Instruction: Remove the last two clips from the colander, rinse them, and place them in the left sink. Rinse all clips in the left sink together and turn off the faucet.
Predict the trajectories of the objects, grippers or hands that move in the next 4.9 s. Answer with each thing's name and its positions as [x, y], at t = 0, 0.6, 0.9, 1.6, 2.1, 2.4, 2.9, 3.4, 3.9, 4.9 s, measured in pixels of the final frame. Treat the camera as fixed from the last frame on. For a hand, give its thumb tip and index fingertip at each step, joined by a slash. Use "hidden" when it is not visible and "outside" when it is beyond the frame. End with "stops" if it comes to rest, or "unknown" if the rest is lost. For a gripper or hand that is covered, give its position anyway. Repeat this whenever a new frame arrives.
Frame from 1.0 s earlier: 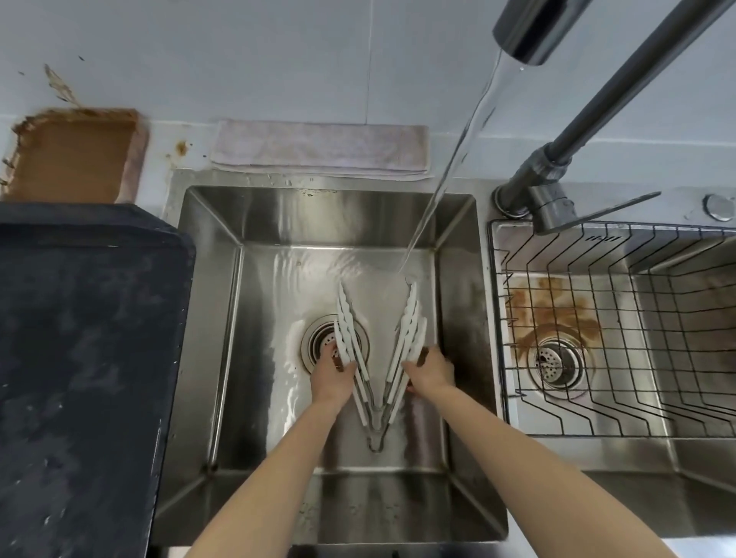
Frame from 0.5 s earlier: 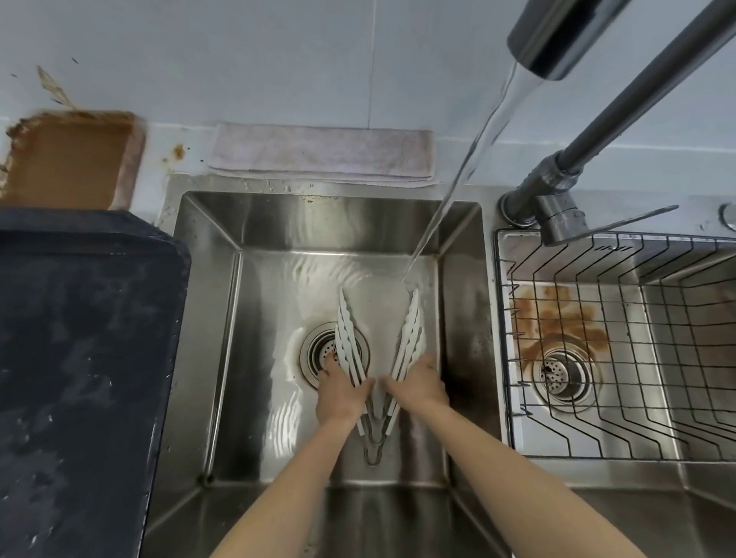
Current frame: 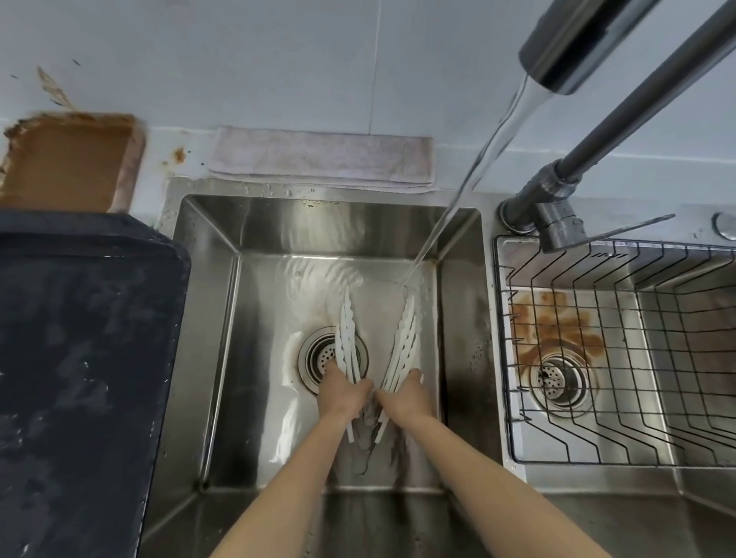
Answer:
bunch of white tongs: [374, 367] [389, 349] [424, 319] [456, 306] [462, 297] [443, 308] [408, 316] [402, 301] [454, 310] [416, 310]
left hand: [365, 382]/[345, 365] [379, 363]/[376, 347] [417, 281]/[404, 275] [468, 214]/[458, 229] [437, 224]/[434, 208] [370, 201]/[377, 245] [326, 233]/[316, 258] [348, 236]/[334, 220] [447, 210]/[426, 196] [401, 277]/[398, 289]
right hand: [375, 386]/[406, 372] [394, 374]/[399, 352] [428, 356]/[433, 356] [443, 303]/[448, 326] [464, 298]/[471, 296] [450, 304]/[469, 286] [408, 215]/[417, 211] [406, 202]/[410, 182] [502, 233]/[501, 240] [589, 235]/[552, 245]

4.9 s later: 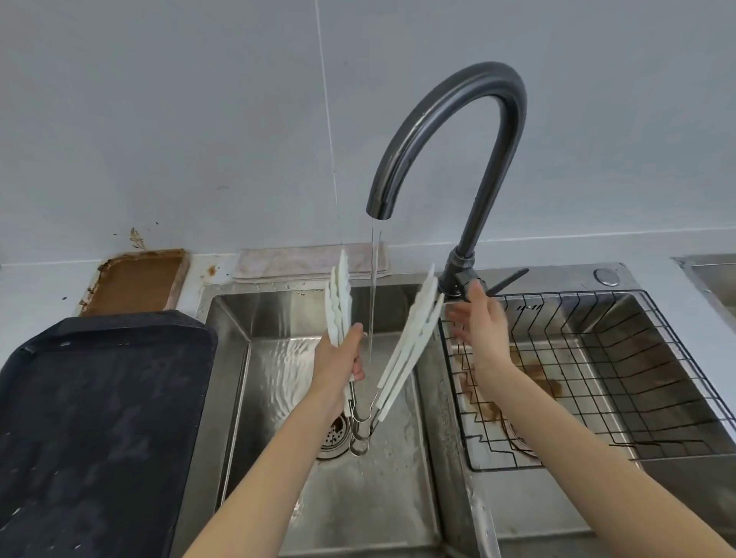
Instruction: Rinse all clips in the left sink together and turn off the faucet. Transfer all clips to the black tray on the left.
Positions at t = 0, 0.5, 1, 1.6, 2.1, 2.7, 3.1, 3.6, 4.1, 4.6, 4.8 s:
bunch of white tongs: [373, 347] [363, 347] [363, 341] [364, 345] [360, 365] [366, 385] [373, 401] [321, 393] [179, 423] [130, 419] [131, 417]
left hand: [361, 326]/[358, 333] [348, 328]/[343, 334] [347, 325]/[338, 324] [349, 329]/[346, 333] [349, 345]/[345, 351] [354, 384]/[352, 385] [352, 386]/[359, 388] [300, 383]/[308, 382] [152, 404]/[169, 395] [111, 401]/[118, 402] [104, 405]/[111, 413]
right hand: [469, 284]/[458, 296] [502, 276]/[506, 267] [502, 270]/[499, 267] [500, 266]/[499, 267] [375, 345]/[393, 339] [379, 378]/[378, 379] [385, 377]/[382, 384] [338, 375]/[338, 374] [199, 408]/[193, 412] [147, 408]/[155, 401] [155, 408]/[165, 401]

